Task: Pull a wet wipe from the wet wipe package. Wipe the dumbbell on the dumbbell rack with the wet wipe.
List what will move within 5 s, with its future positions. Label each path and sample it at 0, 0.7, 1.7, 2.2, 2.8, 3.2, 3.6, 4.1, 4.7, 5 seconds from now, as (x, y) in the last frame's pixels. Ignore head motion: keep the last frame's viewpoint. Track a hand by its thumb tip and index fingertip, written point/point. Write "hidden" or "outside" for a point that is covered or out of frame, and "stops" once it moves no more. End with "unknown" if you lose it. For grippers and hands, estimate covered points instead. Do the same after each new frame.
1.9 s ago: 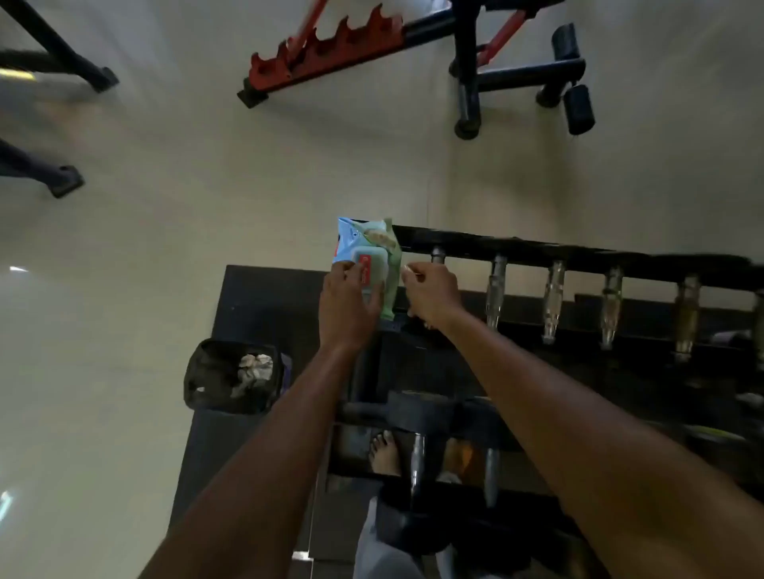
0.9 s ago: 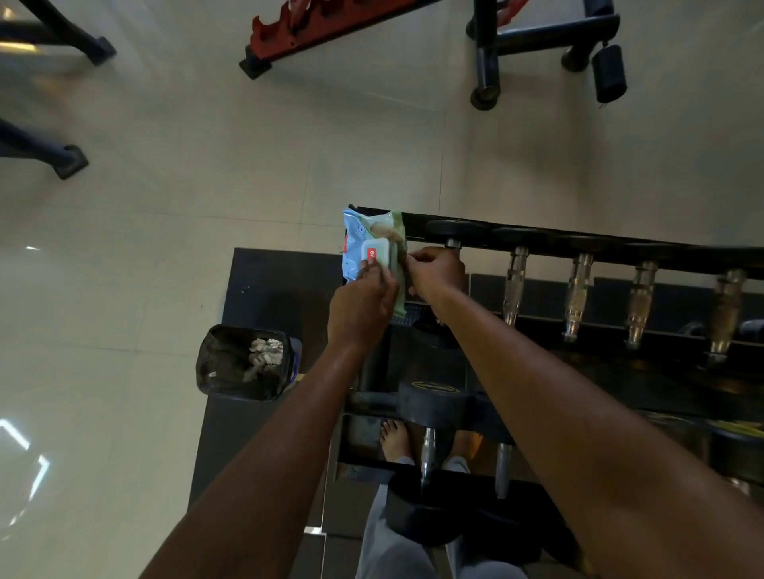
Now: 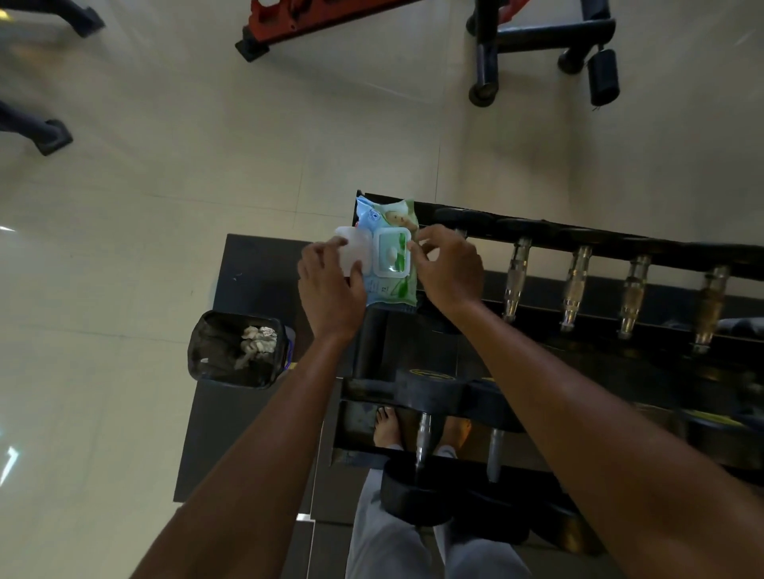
white wet wipe: hidden hidden (403, 248) (406, 263) (457, 269) (488, 282) (489, 284) (471, 280) (438, 299) (433, 299)
left hand: (360, 266)/(338, 247) (387, 281)/(355, 248) (390, 281)/(357, 249) (390, 282)/(358, 250) (394, 283)/(358, 253) (448, 311)/(431, 293) (451, 328)/(435, 318) stops
right hand: (412, 241)/(419, 238) (386, 251)/(399, 246) (425, 231)/(417, 240) (410, 271)/(413, 268) (455, 226)/(451, 235) (492, 300)/(479, 267) (490, 286)/(504, 292) (476, 294)/(474, 270) (448, 309)/(448, 298) (435, 301)/(442, 297)

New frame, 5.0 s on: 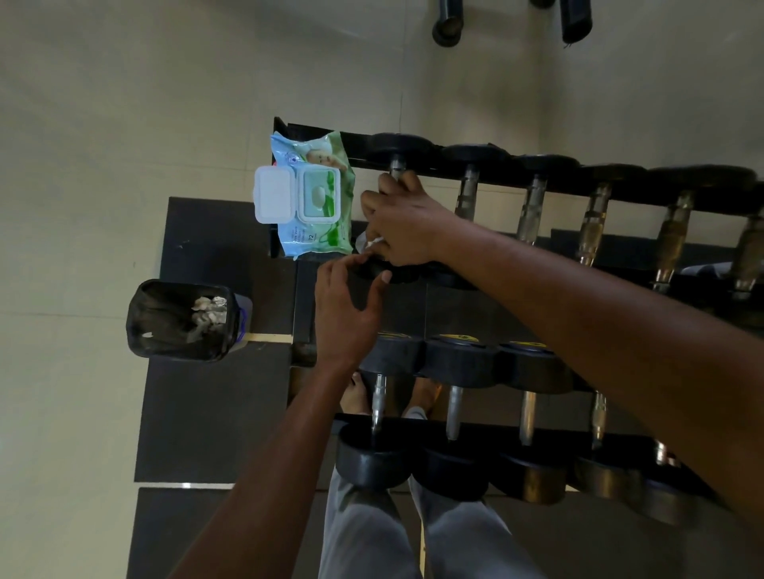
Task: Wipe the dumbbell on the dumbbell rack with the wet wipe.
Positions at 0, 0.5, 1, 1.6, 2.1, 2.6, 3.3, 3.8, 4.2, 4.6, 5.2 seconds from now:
white wet wipe: (369, 242) (396, 244) (398, 245) (393, 206) (394, 171) (383, 168) (414, 184) (410, 199) (400, 238) (380, 172) (378, 201)
right hand: (370, 244)/(379, 241) (399, 254)/(404, 249) (402, 251)/(406, 245) (398, 208)/(398, 196) (402, 163)/(403, 157) (389, 162)/(388, 166) (419, 171)/(409, 177) (405, 185)/(410, 194) (393, 244)/(404, 245) (382, 175)/(388, 171) (383, 187)/(377, 187)

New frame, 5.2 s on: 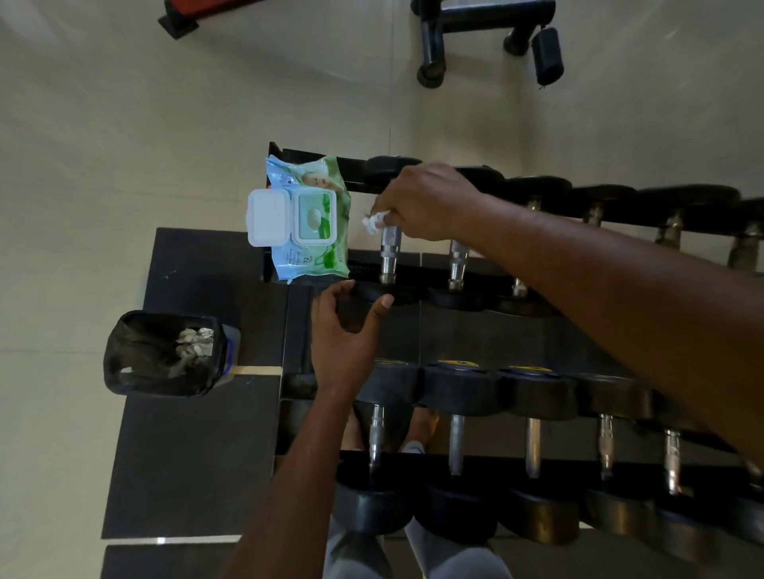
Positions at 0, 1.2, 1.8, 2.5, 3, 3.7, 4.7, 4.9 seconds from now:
white wet wipe: (375, 222) (409, 206) (411, 197) (390, 244) (401, 268) (405, 250) (382, 194) (373, 200)
left hand: (387, 297)/(353, 284) (389, 297)/(364, 292) (390, 294)/(381, 287) (385, 297)/(360, 290) (387, 305)/(370, 294) (395, 293)/(364, 278) (393, 291)/(352, 281) (393, 292)/(351, 281)
right hand: (381, 207)/(374, 208) (413, 208)/(409, 208) (417, 201)/(421, 190) (388, 249)/(392, 236) (397, 271)/(404, 268) (400, 243)/(409, 242) (393, 185)/(387, 178) (384, 187)/(379, 190)

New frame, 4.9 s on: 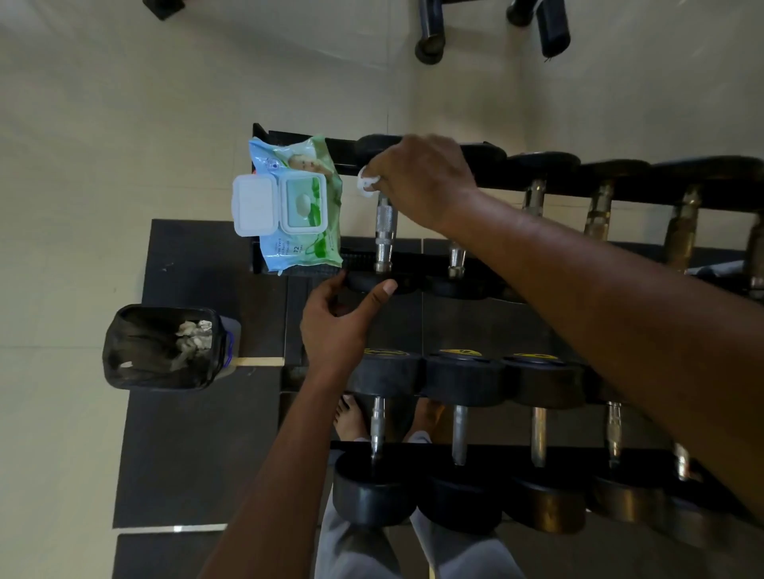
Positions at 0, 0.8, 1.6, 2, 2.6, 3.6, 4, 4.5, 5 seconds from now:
white wet wipe: (366, 183) (369, 260) (484, 234) (465, 255) (465, 266) (466, 255) (463, 252) (460, 184) (471, 192)
left hand: (389, 282)/(346, 270) (387, 282)/(350, 273) (485, 293)/(451, 278) (480, 297)/(448, 281) stops
right hand: (377, 168)/(372, 172) (371, 253)/(362, 252) (485, 247)/(479, 224) (470, 261)/(457, 245) (472, 269)/(464, 257) (473, 259)/(474, 246) (469, 250)/(465, 235) (464, 179)/(462, 181) (475, 186)/(475, 187)

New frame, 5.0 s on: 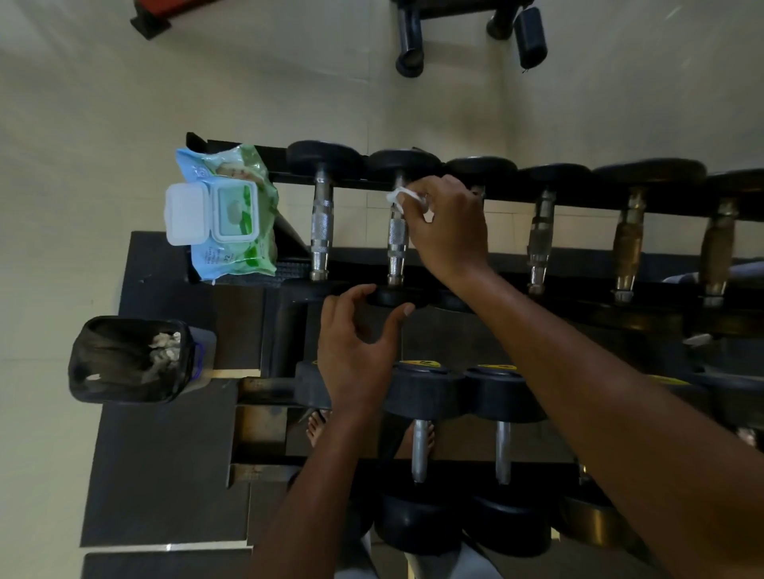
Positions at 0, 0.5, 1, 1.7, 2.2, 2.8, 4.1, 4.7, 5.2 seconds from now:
white wet wipe: (403, 198) (415, 199) (408, 255) (376, 194) (377, 248) (399, 227) (394, 235) (401, 268) (412, 212)
left hand: (408, 306)/(375, 289) (410, 307)/(374, 289) (405, 307)/(371, 290) (405, 306)/(352, 295) (404, 307)/(355, 302) (417, 304)/(372, 302) (405, 298)/(368, 287) stops
right hand: (406, 193)/(408, 194) (416, 194)/(422, 191) (404, 245)/(414, 249) (381, 187)/(385, 186) (376, 233)/(365, 232) (412, 228)/(408, 214) (404, 237)/(409, 230) (417, 271)/(410, 263) (413, 211)/(417, 209)

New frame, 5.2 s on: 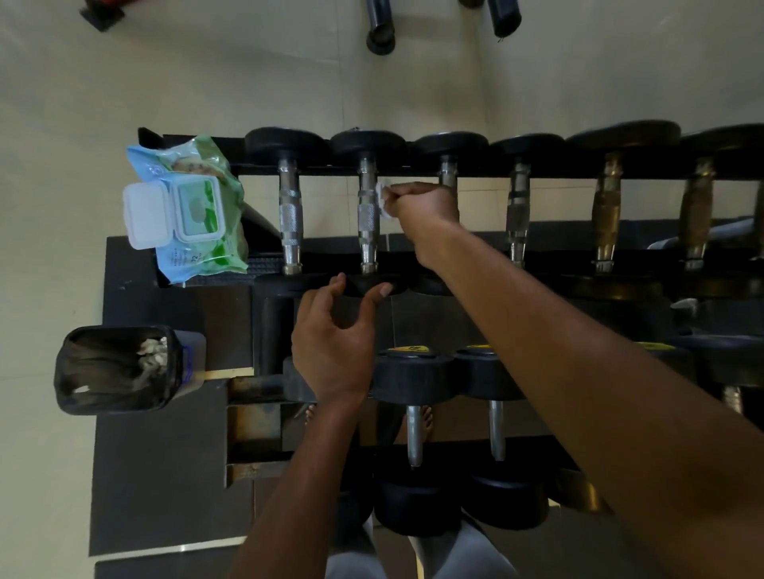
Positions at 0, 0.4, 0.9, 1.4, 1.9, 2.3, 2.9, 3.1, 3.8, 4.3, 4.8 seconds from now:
white wet wipe: (384, 197) (359, 175) (343, 186) (354, 255) (354, 268) (432, 242) (442, 249) (443, 263) (459, 263) (456, 240) (448, 191)
left hand: (382, 285)/(344, 281) (380, 287)/(342, 280) (382, 287)/(339, 284) (382, 287)/(337, 293) (382, 290)/(336, 298) (406, 291)/(383, 296) (469, 295)/(427, 287) (467, 293)/(427, 288) (473, 287)/(429, 285) stops
right hand: (385, 195)/(390, 193) (373, 170)/(376, 155) (350, 174)/(348, 176) (350, 249)/(342, 246) (355, 267)/(346, 263) (444, 242)/(441, 233) (455, 242)/(440, 235) (449, 263)/(437, 253) (474, 260)/(469, 261) (465, 240)/(460, 233) (469, 179)/(460, 186)

